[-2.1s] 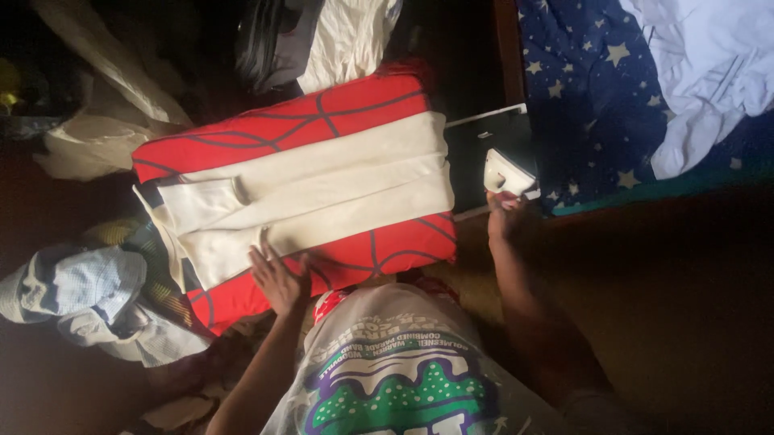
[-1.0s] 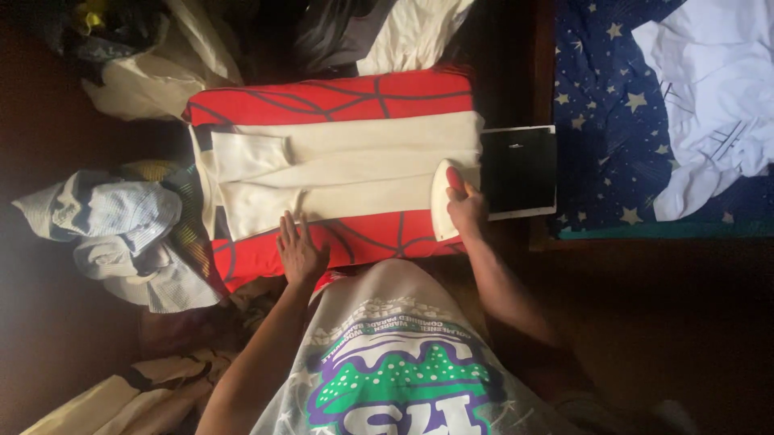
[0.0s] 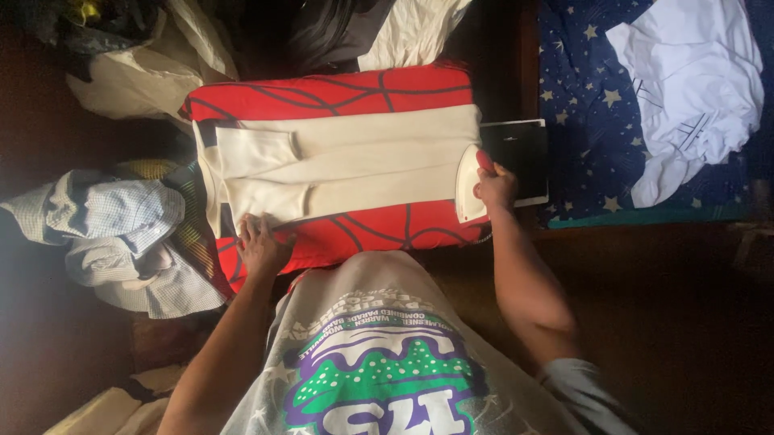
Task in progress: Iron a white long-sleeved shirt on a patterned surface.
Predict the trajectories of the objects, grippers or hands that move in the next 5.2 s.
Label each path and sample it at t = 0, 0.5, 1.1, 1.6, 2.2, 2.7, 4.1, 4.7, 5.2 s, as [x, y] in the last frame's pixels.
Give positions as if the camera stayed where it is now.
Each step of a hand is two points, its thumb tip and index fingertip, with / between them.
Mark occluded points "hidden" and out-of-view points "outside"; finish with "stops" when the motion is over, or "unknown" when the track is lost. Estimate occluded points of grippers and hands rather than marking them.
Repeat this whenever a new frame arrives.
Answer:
white iron with red handle: [472, 185] [429, 190] [353, 210] [341, 209] [435, 197] [477, 191] [328, 149] [437, 139] [483, 138]
left hand: [296, 236]/[261, 212] [296, 236]/[263, 211] [294, 236]/[264, 212] [313, 237]/[302, 206] [315, 238]/[299, 206] [315, 236]/[297, 206] [292, 190]/[278, 146] stops
right hand: [479, 169]/[486, 161] [434, 175]/[437, 168] [348, 196]/[363, 182] [331, 198]/[339, 190] [432, 186]/[442, 169] [482, 177]/[495, 168] [321, 140]/[330, 123] [437, 122]/[449, 110] [487, 119]/[496, 110]

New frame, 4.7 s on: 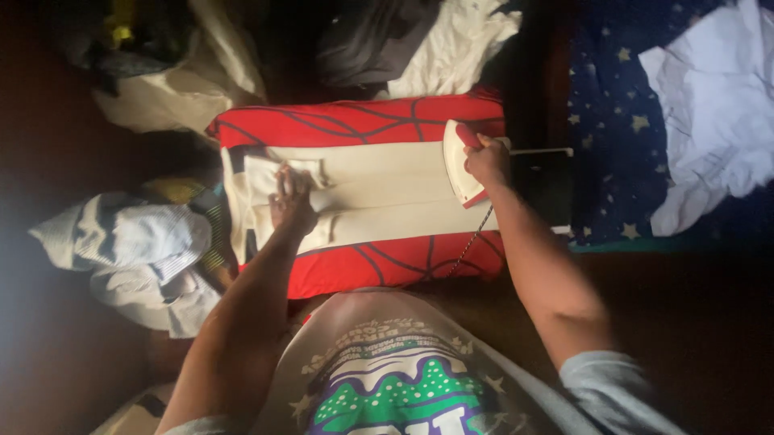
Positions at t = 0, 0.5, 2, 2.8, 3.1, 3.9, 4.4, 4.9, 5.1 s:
white iron with red handle: [464, 164] [510, 163] [458, 221] [306, 232] [306, 231] [274, 220] [275, 239] [278, 247] [281, 246]
left hand: [320, 216]/[307, 170] [318, 215]/[307, 168] [329, 258]/[298, 236] [252, 220]/[246, 217] [254, 204]/[257, 210] [248, 257]/[237, 251] [247, 253]/[244, 254] [240, 251]/[247, 249] [242, 247]/[248, 252]
right hand: [466, 148]/[478, 136] [515, 145]/[524, 136] [463, 214]/[473, 198] [295, 235]/[292, 213] [301, 235]/[301, 210] [267, 224]/[264, 202] [279, 246]/[270, 225] [281, 257]/[267, 238] [282, 258]/[270, 240]

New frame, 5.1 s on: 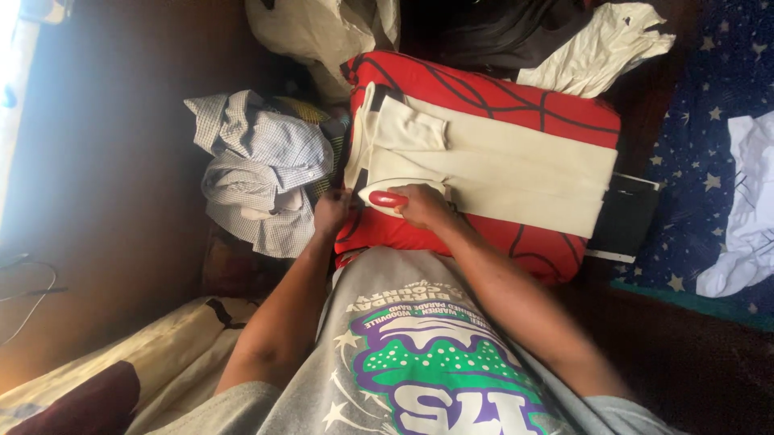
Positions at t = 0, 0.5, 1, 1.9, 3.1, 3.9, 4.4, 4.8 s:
white iron with red handle: [398, 199] [439, 210] [427, 192] [395, 180] [439, 214] [453, 154] [463, 157] [447, 164]
left hand: [349, 189]/[349, 197] [378, 206]/[346, 194] [379, 207]/[345, 198] [379, 203]/[342, 192] [373, 186]/[371, 187] [386, 170]/[390, 141] [385, 164]/[390, 138] [372, 196]/[365, 168]
right hand: [396, 211]/[389, 190] [437, 208]/[444, 187] [427, 195]/[430, 174] [389, 178]/[390, 160] [435, 213]/[436, 193] [454, 144]/[461, 125] [464, 150]/[473, 133] [445, 144]/[457, 135]

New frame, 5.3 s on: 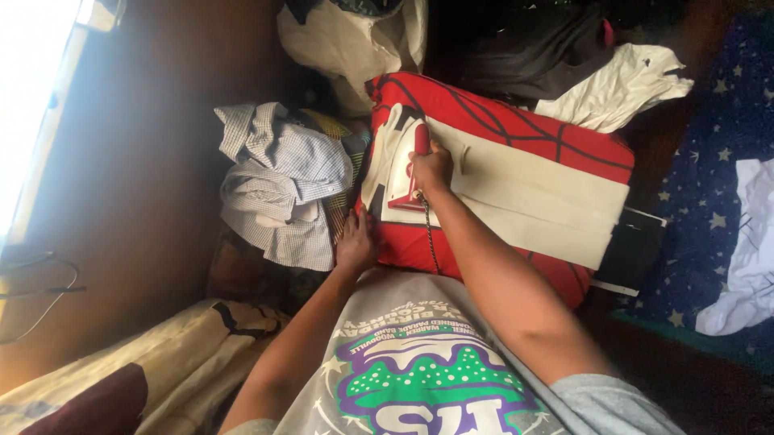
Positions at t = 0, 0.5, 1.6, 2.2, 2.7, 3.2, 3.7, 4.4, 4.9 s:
white iron with red handle: [410, 168] [412, 170] [464, 188] [464, 190] [449, 180] [447, 180] [477, 192] [433, 193] [471, 241]
left hand: [384, 240]/[360, 205] [394, 244]/[378, 203] [390, 226]/[375, 191] [390, 203]/[396, 174] [391, 201]/[395, 173] [391, 200]/[397, 174] [391, 199]/[397, 174] [377, 198]/[381, 178] [388, 228]/[378, 197]
right hand: [410, 154]/[417, 146] [407, 162]/[418, 149] [464, 177]/[470, 171] [467, 174]/[478, 163] [447, 164]/[460, 149] [444, 161]/[451, 146] [475, 174]/[480, 163] [420, 178]/[428, 157] [447, 235]/[449, 213]

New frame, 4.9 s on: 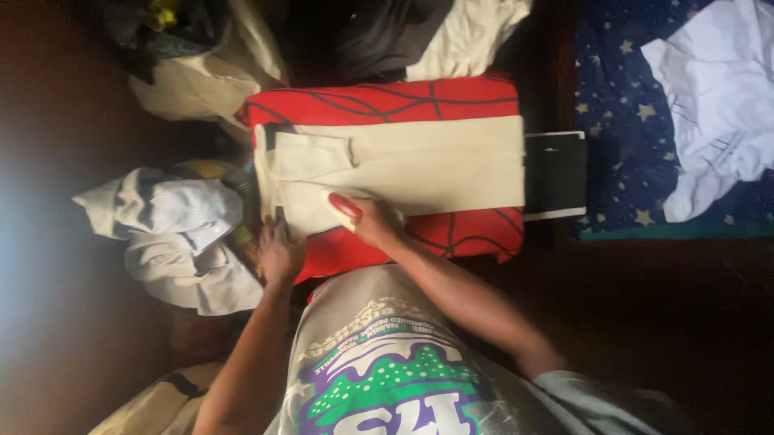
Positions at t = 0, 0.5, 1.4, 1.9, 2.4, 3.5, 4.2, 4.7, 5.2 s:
white iron with red handle: [359, 217] [508, 211] [490, 235] [514, 232] stops
cream long-sleeved shirt: [391, 170] [391, 170] [391, 170] [391, 170] [432, 170] [493, 155] [423, 162] [398, 171] [409, 174]
left hand: [301, 235]/[279, 210] [306, 236]/[275, 221] [311, 230]/[275, 214] [382, 211]/[364, 193] [540, 193]/[533, 178] [581, 197]/[579, 186] [504, 195]/[496, 189] [401, 221]/[390, 216] [413, 194]/[402, 191]
right hand: [351, 219]/[344, 198] [493, 206]/[501, 188] [490, 229]/[486, 230] [532, 205]/[533, 216] [532, 201]/[523, 202] [554, 142]/[546, 143] [482, 122]/[482, 113] [401, 214]/[408, 202] [542, 228]/[541, 239]

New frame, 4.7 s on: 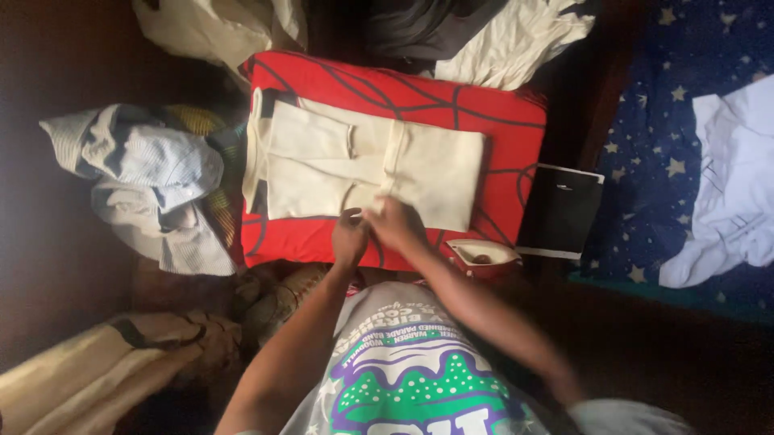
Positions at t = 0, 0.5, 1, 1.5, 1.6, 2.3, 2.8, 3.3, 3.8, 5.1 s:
white iron with red handle: [483, 259] [483, 259] [498, 264] [477, 201] [477, 200] [487, 185] [483, 181] [469, 223] [480, 183] [464, 173]
left hand: [366, 219]/[357, 210] [385, 193]/[375, 187] [392, 194]/[387, 190] [391, 185]/[383, 177] [400, 192]/[392, 173] [405, 215]/[403, 179] [404, 215]/[401, 178] [400, 222]/[401, 187] [352, 235]/[338, 202] [365, 187]/[346, 169]
right hand: [364, 213]/[377, 201] [515, 262]/[512, 272] [510, 254]/[500, 253] [466, 190]/[473, 198] [465, 186]/[474, 195] [478, 163]/[487, 152] [479, 153]/[481, 172] [468, 204]/[465, 219] [478, 151]/[477, 173] [465, 144]/[464, 165]

